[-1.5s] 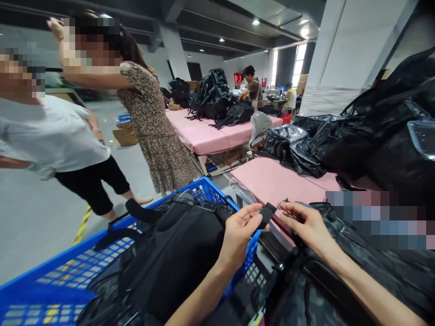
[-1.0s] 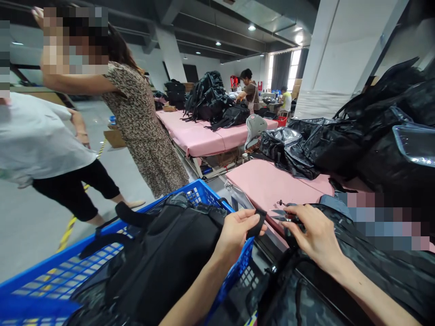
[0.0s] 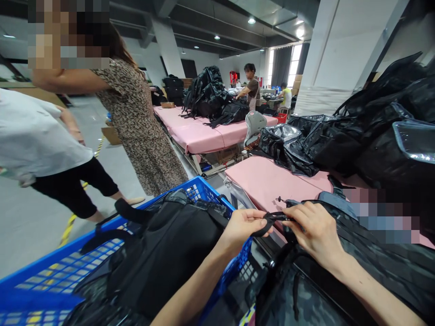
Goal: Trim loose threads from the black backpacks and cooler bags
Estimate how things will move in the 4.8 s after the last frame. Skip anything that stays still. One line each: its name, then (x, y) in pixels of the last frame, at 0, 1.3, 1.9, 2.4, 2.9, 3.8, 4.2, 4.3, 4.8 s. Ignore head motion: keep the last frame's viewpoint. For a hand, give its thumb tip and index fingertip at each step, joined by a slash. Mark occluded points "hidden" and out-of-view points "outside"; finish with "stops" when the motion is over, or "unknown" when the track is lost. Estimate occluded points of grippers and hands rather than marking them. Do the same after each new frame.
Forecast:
black backpack with straps: (167, 256) (160, 255) (176, 242) (165, 256) (148, 251) (156, 254) (155, 254) (156, 254) (163, 241)
black thread snips: (281, 217) hidden hidden (281, 212) (247, 216) (234, 215) (237, 216) (240, 217) (243, 210)
left hand: (270, 221)/(269, 217) (227, 224)/(230, 234) (129, 303)/(139, 307) (150, 213)/(162, 203) (203, 204)/(228, 213) (225, 219)/(221, 215) (225, 220)/(223, 219) (226, 221)/(227, 218) (157, 245)/(166, 250)

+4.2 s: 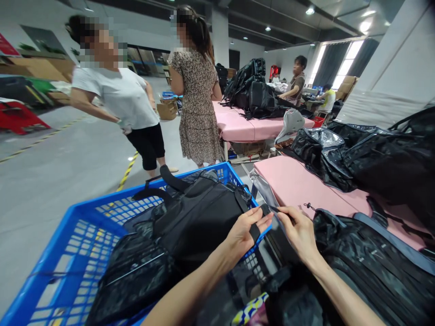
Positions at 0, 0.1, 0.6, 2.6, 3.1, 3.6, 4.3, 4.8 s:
black backpack with straps: (197, 220) (199, 221) (208, 211) (220, 223) (219, 218) (218, 211) (241, 107) (241, 107)
black thread snips: (277, 210) (279, 212) (284, 206) hidden (278, 169) (296, 165) (325, 159) hidden
left hand: (264, 210)/(261, 209) (267, 212)/(266, 210) (197, 213)/(202, 220) unknown
right hand: (278, 212)/(276, 211) (273, 215)/(273, 212) (270, 213)/(270, 212) (271, 170)/(273, 175) (271, 171)/(272, 176) (270, 232)/(267, 205) (325, 159)/(319, 159) unknown

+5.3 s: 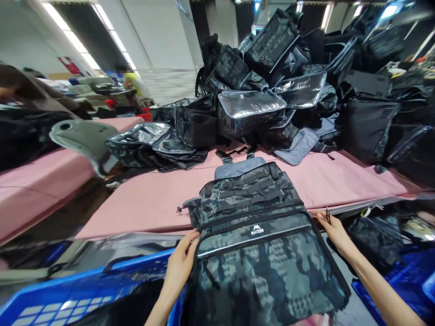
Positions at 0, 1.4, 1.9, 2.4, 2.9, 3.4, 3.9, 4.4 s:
black thread snips: (328, 216) (280, 178) (279, 178) (278, 175) (287, 165) (287, 164) (284, 166) (288, 163)
camouflage cooler backpack: (257, 240) (265, 202) (265, 201) (266, 199) (269, 192) (267, 194) stops
left hand: (197, 240)/(199, 234) (271, 179)/(273, 181) (271, 177)/(273, 180) (269, 175)/(275, 168) (279, 168)/(279, 169) (278, 169)/(279, 169) (277, 168)/(280, 167) (276, 169)/(278, 165)
right hand: (316, 217)/(311, 216) (282, 178)/(282, 178) (281, 178)/(281, 179) (279, 174)/(277, 175) (286, 167)/(286, 163) (288, 165)/(287, 166) (287, 168)/(286, 168) (285, 165)/(284, 168)

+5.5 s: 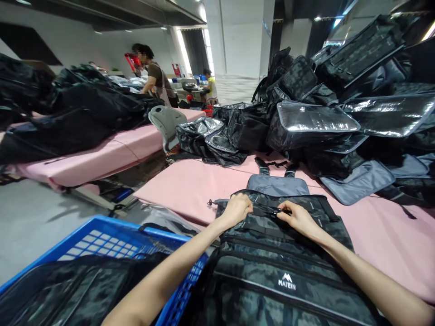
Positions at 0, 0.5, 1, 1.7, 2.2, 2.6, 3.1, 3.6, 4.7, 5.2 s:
black thread snips: (277, 211) (259, 208) (256, 209) (250, 222) (277, 204) (249, 200) (243, 202) stops
left hand: (252, 209)/(251, 214) (248, 204)/(250, 209) (241, 228)/(240, 221) (238, 222)/(238, 227) (240, 211)/(240, 201) (238, 209)/(239, 205) stops
right hand: (279, 214)/(278, 212) (258, 210)/(256, 210) (259, 210)/(257, 209) (250, 226)/(249, 226) (280, 205)/(278, 204) (254, 202)/(252, 199) (248, 202)/(247, 200) stops

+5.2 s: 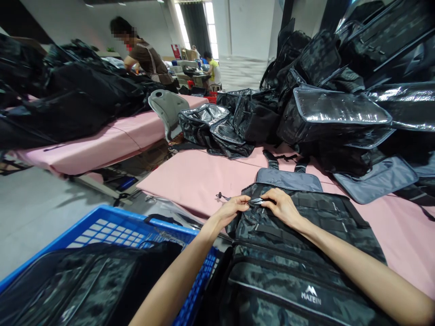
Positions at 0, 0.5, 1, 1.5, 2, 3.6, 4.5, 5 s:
black thread snips: (258, 202) (259, 196) (258, 204) (286, 185) (282, 187) hidden outside outside
camouflage cooler backpack: (302, 264) (302, 264) (304, 264) (304, 263) (306, 262) (296, 274) (304, 239) (316, 254)
left hand: (249, 211)/(252, 203) (251, 210)/(253, 202) (253, 210)/(253, 203) (254, 207)/(255, 200) (266, 196)/(269, 189) (161, 295)/(170, 274) (422, 296)/(413, 266) (399, 253)/(388, 253)
right hand: (262, 203)/(260, 200) (260, 200)/(259, 197) (261, 204)/(259, 201) (272, 190)/(275, 194) (272, 193)/(273, 194) (306, 122)/(310, 139) (425, 320)/outside outside

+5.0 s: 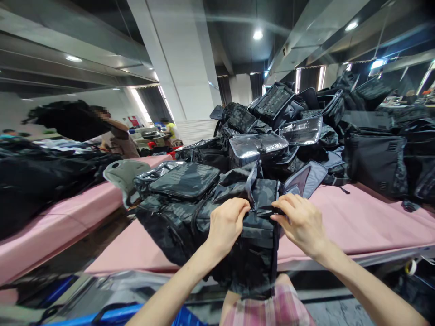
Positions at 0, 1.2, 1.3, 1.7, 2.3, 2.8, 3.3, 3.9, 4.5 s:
black thread snips: (269, 211) (289, 222) (297, 214) (298, 215) (289, 249) (289, 262) (279, 190) (262, 188) (265, 201)
camouflage cooler backpack: (212, 222) (213, 220) (212, 220) (215, 220) (225, 225) (219, 227) (211, 224) (209, 224) (208, 221)
left hand: (246, 207)/(249, 211) (252, 209)/(253, 215) (254, 213)/(255, 216) (281, 219)/(278, 223) (240, 178)/(244, 175) (244, 185)/(245, 186) (246, 185)/(249, 184) (247, 185)/(248, 185) (245, 185)/(251, 180)
right hand: (275, 212)/(275, 208) (277, 223)/(281, 224) (280, 222)/(284, 224) (285, 225)/(287, 228) (274, 252)/(284, 257) (275, 265)/(283, 269) (276, 194)/(277, 181) (263, 186)/(267, 189) (270, 202)/(270, 200)

